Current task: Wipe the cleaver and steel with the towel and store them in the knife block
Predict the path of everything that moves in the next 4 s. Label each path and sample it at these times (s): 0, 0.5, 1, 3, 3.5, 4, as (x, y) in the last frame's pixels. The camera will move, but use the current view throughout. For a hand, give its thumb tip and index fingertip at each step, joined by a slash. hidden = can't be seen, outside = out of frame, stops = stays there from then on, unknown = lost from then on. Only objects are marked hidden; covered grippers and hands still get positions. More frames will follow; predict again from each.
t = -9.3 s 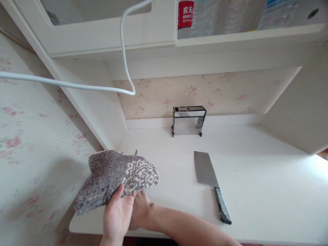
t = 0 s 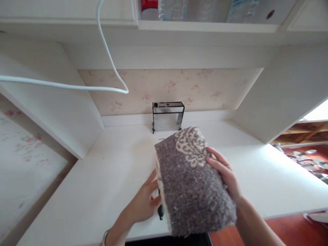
cleaver with dark handle: hidden (184, 172) (184, 172) hidden (180, 88) (179, 96)
black-handled honing steel: (160, 205) (160, 183) stops
grey patterned towel: (194, 183) (227, 176) stops
left hand: (163, 201)/(164, 185) (152, 166)/(155, 167) (152, 168)/(154, 169) (147, 162)/(150, 165) (147, 162)/(150, 164) (145, 162)/(148, 164)
right hand: (207, 157)/(201, 149) (234, 163)/(230, 160) (204, 193)/(195, 193) unknown

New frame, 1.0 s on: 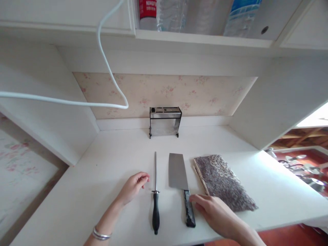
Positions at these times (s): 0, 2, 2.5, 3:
cleaver with dark handle: (181, 182) hidden (178, 95) (176, 103)
left hand: (148, 178)/(150, 178) (143, 171)/(146, 174) (143, 171)/(146, 173) (141, 171)/(144, 172)

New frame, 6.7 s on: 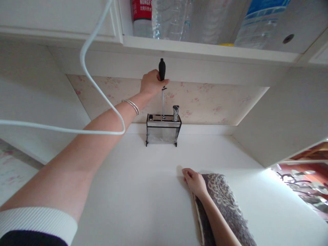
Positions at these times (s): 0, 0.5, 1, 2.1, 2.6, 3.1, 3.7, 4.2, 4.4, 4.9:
cleaver with dark handle: (176, 115) (176, 115) (176, 115) (176, 115) (197, 112) (220, 122) stops
black-handled honing steel: (163, 89) (164, 104) (164, 112) (164, 113) (182, 111) (206, 121) (208, 120) stops
grey patterned towel: (224, 208) (224, 208) (224, 208) (224, 208) (224, 208) (224, 208) (224, 208) (232, 213) (246, 215) (242, 225)
black and steel knife block: (163, 131) (163, 131) (163, 131) (163, 131) (178, 129) (201, 138) stops
left hand: (168, 82)/(161, 82) (170, 100)/(163, 101) (168, 114)/(163, 114) unknown
right hand: (184, 171)/(182, 173) (184, 171)/(182, 173) (184, 171)/(182, 172) (180, 117)/(177, 119) (198, 117)/(195, 119) (222, 128)/(222, 127) unknown

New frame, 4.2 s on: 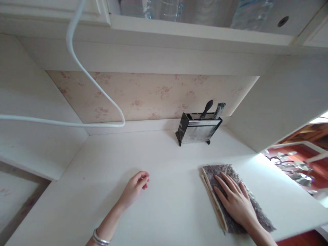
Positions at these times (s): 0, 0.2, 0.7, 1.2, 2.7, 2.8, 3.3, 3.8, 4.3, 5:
grey patterned towel: (233, 198) (245, 198) (245, 208) stops
left hand: (148, 177)/(149, 177) (145, 179)/(147, 178) (146, 185)/(148, 184) (141, 181)/(143, 185) (140, 179)/(138, 189) stops
right hand: (217, 190)/(215, 176) (229, 189)/(226, 175) (172, 185)/(168, 183) (145, 187)/(143, 191) (142, 188)/(137, 193) stops

